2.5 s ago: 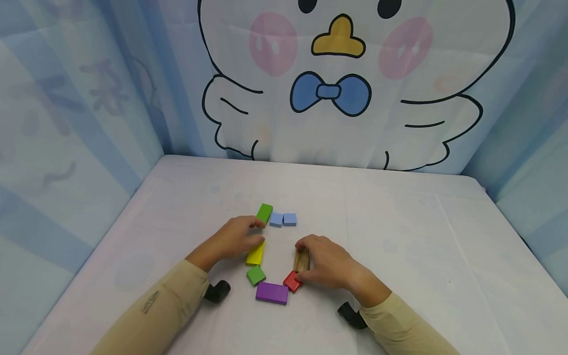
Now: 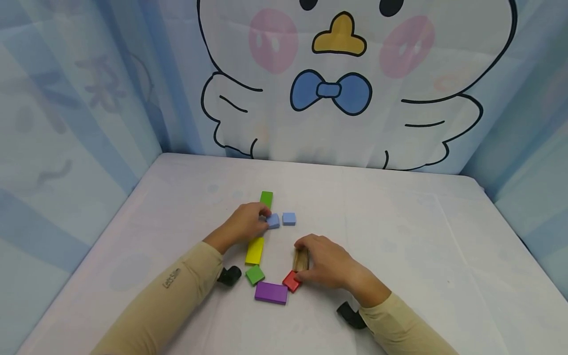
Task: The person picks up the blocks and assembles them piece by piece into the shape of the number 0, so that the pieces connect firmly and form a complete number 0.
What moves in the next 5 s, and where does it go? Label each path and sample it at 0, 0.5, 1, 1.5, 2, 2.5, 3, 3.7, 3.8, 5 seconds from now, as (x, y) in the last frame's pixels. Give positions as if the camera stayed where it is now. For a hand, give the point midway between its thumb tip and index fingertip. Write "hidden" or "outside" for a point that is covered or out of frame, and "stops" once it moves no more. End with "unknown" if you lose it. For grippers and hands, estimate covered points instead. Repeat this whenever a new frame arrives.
light blue square block: (273, 221) (274, 222) (271, 224) (268, 225) (266, 227) stops

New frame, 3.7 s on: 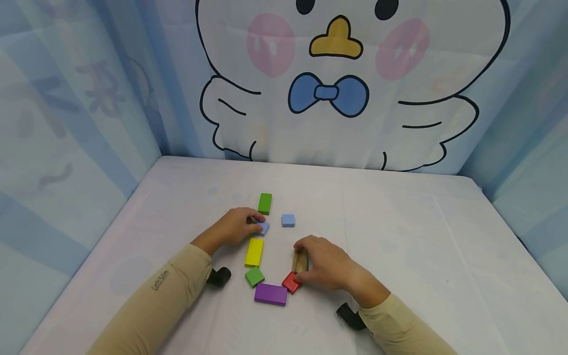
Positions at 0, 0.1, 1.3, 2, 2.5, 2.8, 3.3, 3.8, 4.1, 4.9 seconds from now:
left hand: (267, 224) (266, 224) (264, 227) (264, 228) (264, 228) (264, 228) (264, 227) (262, 237) (260, 240) (261, 241)

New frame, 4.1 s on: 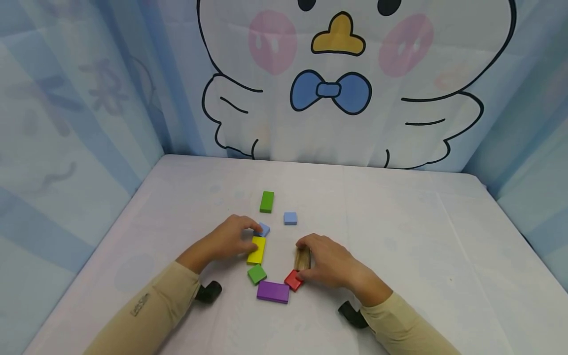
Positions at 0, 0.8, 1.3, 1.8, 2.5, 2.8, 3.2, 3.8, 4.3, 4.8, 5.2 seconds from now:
light blue square block: (290, 218) (290, 218) (290, 218) (290, 218) (289, 218) (291, 220) (292, 221) (293, 224) (295, 228) (298, 232) (300, 235)
right hand: (299, 259) (298, 260) (298, 249) (299, 221) (294, 215) (296, 217) (294, 217) (294, 221) (298, 225) (302, 229) (304, 232)

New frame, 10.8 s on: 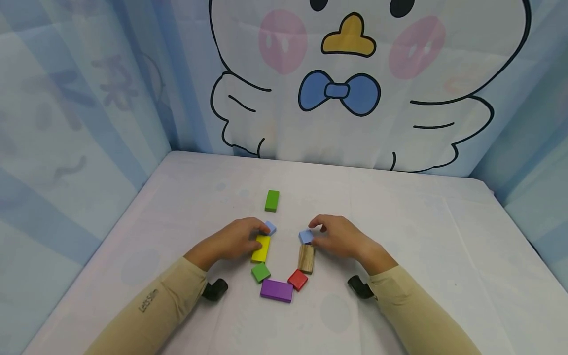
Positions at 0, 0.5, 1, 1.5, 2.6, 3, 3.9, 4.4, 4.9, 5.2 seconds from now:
right hand: (312, 233) (311, 245) (311, 255) (309, 259) (306, 262) (306, 260) stops

